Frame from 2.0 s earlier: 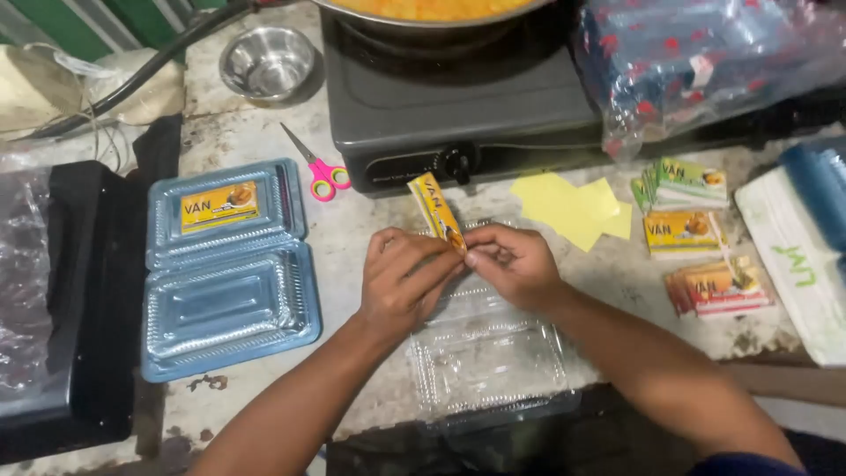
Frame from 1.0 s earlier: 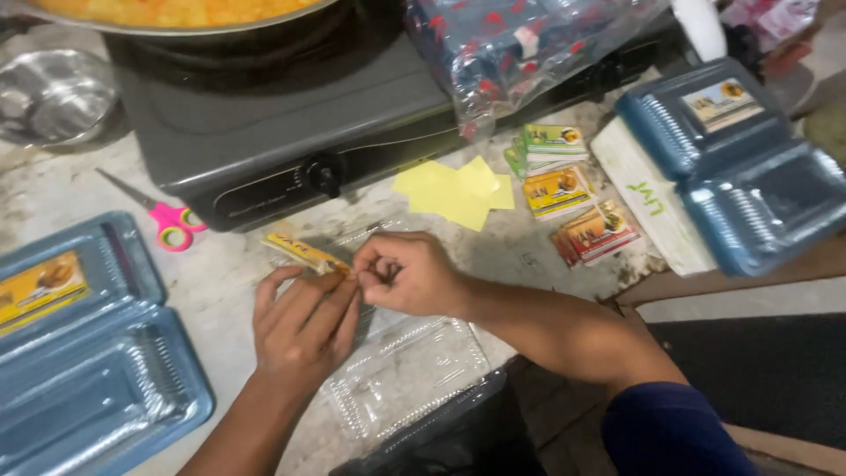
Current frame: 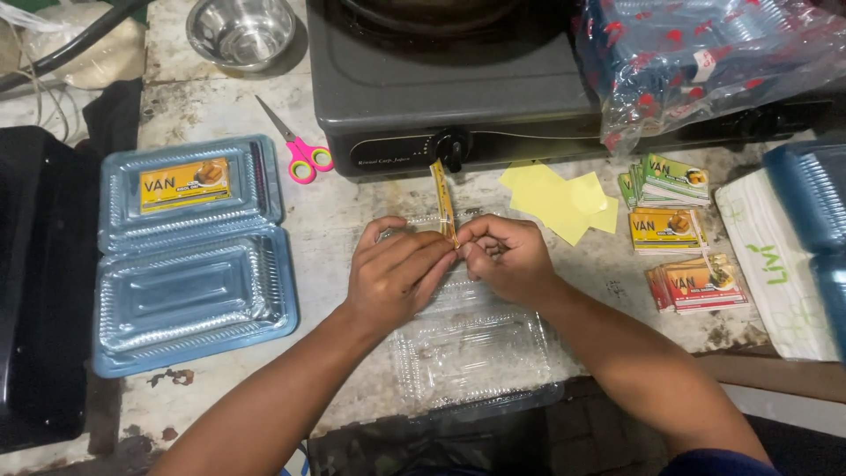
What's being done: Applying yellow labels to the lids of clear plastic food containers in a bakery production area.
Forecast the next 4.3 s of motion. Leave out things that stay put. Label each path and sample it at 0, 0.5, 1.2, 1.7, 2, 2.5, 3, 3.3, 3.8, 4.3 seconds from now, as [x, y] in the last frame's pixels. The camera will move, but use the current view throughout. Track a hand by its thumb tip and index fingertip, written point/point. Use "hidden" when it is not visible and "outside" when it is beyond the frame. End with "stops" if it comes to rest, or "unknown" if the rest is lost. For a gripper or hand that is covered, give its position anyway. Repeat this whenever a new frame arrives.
yellow VAN label: [444, 198] [445, 198] [451, 198] [438, 220] [456, 230] [416, 240] [457, 252] [470, 223] [461, 232] [467, 240]
pale yellow label backing paper: hidden hidden hidden [455, 244] [547, 211] [569, 210] hidden hidden hidden hidden
left hand: [454, 249]/[455, 248] [452, 249]/[454, 247] [444, 246]/[446, 245] [434, 254]/[434, 253] [406, 235]/[404, 246] [394, 244]/[393, 253] [438, 289]/[442, 268] [430, 244]/[397, 208] [443, 252]/[422, 227] [439, 256]/[431, 243]
right hand: [466, 248]/[457, 246] [462, 249]/[458, 244] [454, 248]/[450, 243] [471, 243]/[476, 242] [609, 225]/[598, 209] [652, 209]/[654, 195] [446, 270]/[444, 239] [490, 232]/[482, 211] [478, 256]/[476, 231] [485, 257]/[492, 231]

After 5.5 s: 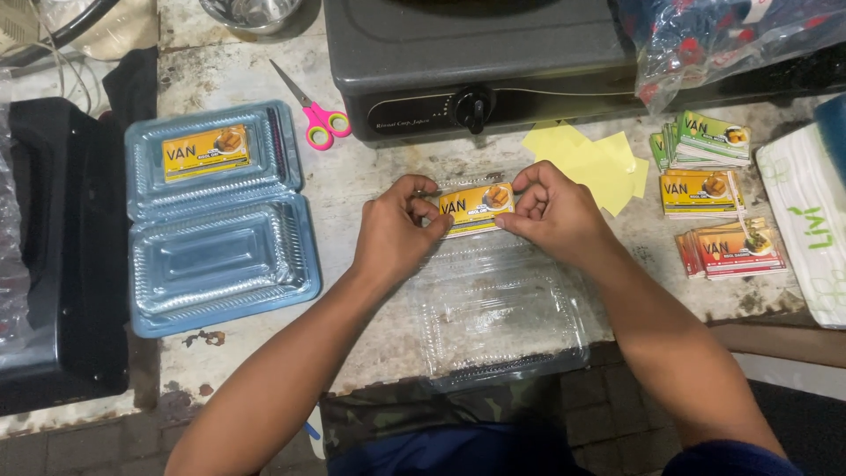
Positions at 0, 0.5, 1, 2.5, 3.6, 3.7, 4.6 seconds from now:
yellow VAN label: [476, 209] [472, 207] [472, 212] [472, 224] [207, 144] [211, 142] [199, 153]
clear plastic clamshell container: [493, 278] [493, 278] [493, 278] [502, 264] [224, 200] [227, 201] [217, 207]
left hand: [450, 222]/[438, 195] [446, 228]/[438, 196] [461, 234]/[447, 202] [468, 289]/[451, 199] [183, 199]/[185, 136] [187, 199]/[186, 132] [276, 296]/[238, 229]
right hand: [501, 223]/[517, 191] [499, 225]/[517, 192] [500, 215]/[487, 195] [499, 233]/[509, 177] [527, 198]/[539, 157] [530, 197]/[541, 156] [515, 206]/[513, 181]

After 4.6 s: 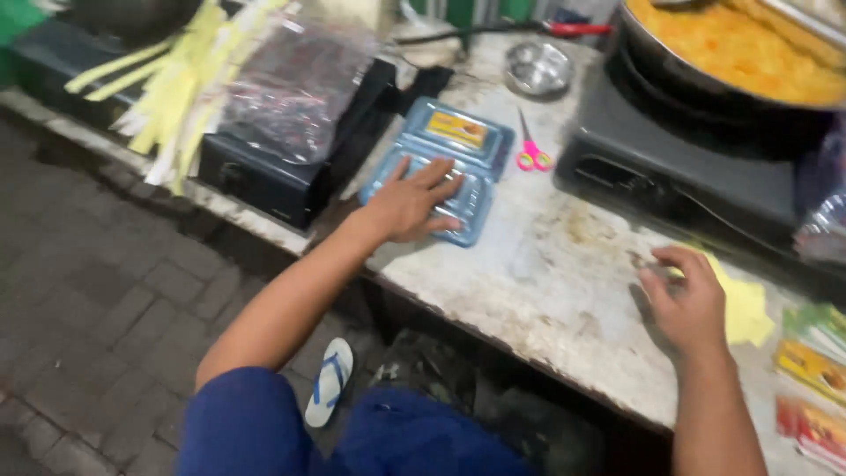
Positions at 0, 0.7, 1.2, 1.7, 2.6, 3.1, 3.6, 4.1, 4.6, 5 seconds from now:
clear plastic bag with red print: [826, 192] [826, 192] [826, 192] [826, 192] outside outside outside [642, 427] [586, 340] [603, 333]
stack of unlabelled bluish clamshell containers: [830, 192] [830, 192] [830, 192] [830, 192] outside outside outside [636, 423] [590, 334] [607, 328]
left hand: [457, 226]/[462, 177] [324, 180]/[277, 113] unknown
right hand: [647, 273]/[656, 255] [629, 274]/[631, 262] [743, 356]/[763, 345] outside outside outside outside outside/[842, 448] [691, 373]/[718, 335] outside/[631, 442]

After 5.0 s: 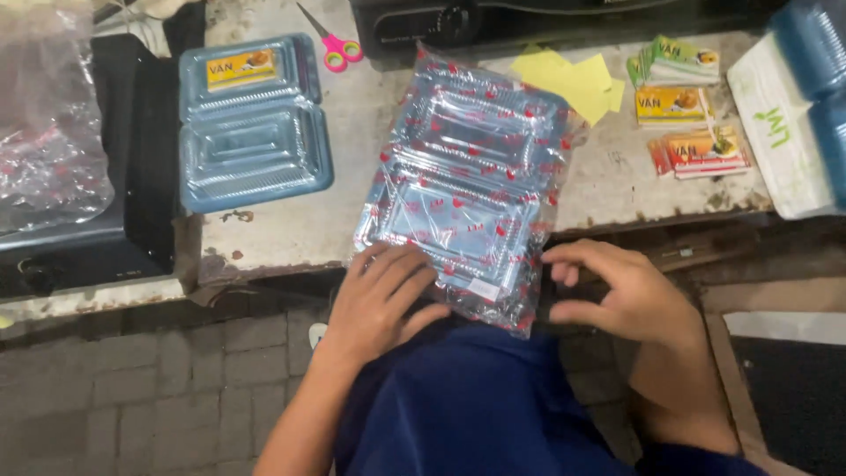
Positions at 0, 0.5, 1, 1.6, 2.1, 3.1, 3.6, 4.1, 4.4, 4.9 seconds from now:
clear plastic bag with red print: [469, 185] [462, 189] [456, 197] [438, 199] [434, 180] [434, 212] [474, 190] [488, 189] stops
stack of unlabelled bluish clamshell containers: [469, 178] [462, 186] [456, 198] [437, 196] [433, 180] [434, 198] [475, 182] [488, 182] stops
left hand: [449, 307]/[435, 274] [479, 316]/[459, 293] [397, 277]/[369, 254] [405, 284]/[357, 263] [410, 298]/[390, 286] [388, 299]/[377, 303] [451, 274]/[461, 267] [461, 282]/[473, 267] [473, 281]/[476, 277] [467, 267]/[474, 259]
right hand: [545, 312]/[546, 260] [483, 310]/[488, 296] [499, 282]/[498, 284] [467, 303]/[458, 280] [417, 298]/[415, 285] [491, 291]/[504, 276] [504, 385]/[501, 339] [473, 286]/[456, 295] [473, 284]/[461, 313] [470, 267]/[454, 291]

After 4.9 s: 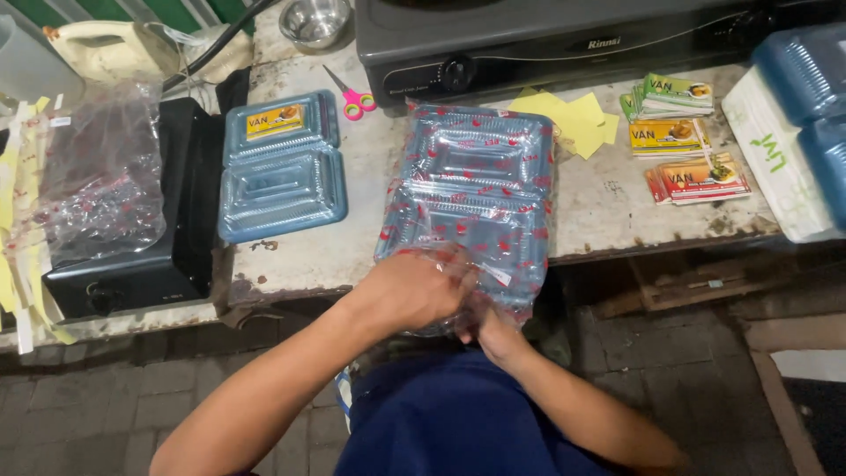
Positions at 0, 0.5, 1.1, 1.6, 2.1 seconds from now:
clear plastic bag with red print: [472, 212] [469, 207] [458, 211] [453, 213] [443, 211]
stack of unlabelled bluish clamshell containers: [472, 205] [468, 200] [458, 204] [453, 203] [447, 202]
left hand: [455, 285]/[463, 278] [466, 306]/[477, 293] [457, 302]/[453, 289] [459, 304]/[450, 297] [442, 292]/[444, 279]

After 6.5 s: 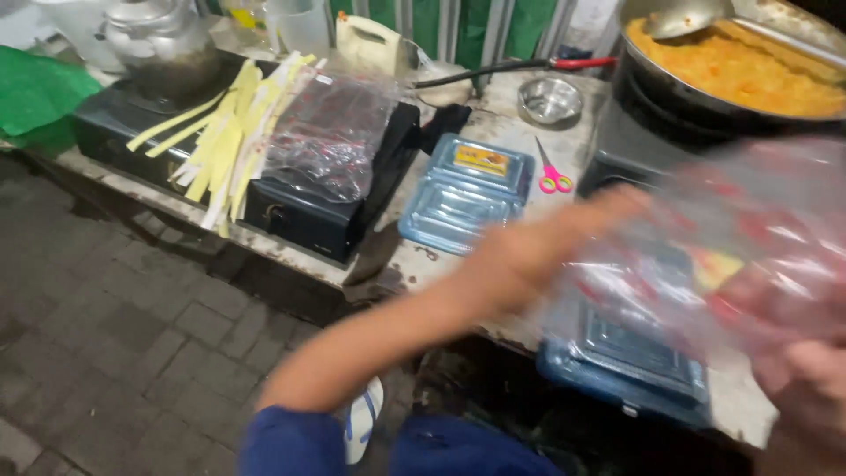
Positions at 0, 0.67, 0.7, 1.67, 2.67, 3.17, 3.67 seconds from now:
clear plastic bag with red print: [720, 245] hidden hidden hidden [460, 89] stops
stack of unlabelled bluish clamshell containers: [628, 337] [628, 337] [628, 337] [619, 322] [624, 334] stops
yellow VAN label: hidden outside outside outside [657, 218] [652, 247] [648, 233]
right hand: [752, 341]/[766, 294] outside outside [819, 363]/outside [663, 249]/[665, 244] [678, 251]/[681, 237] [656, 261]/[668, 250]

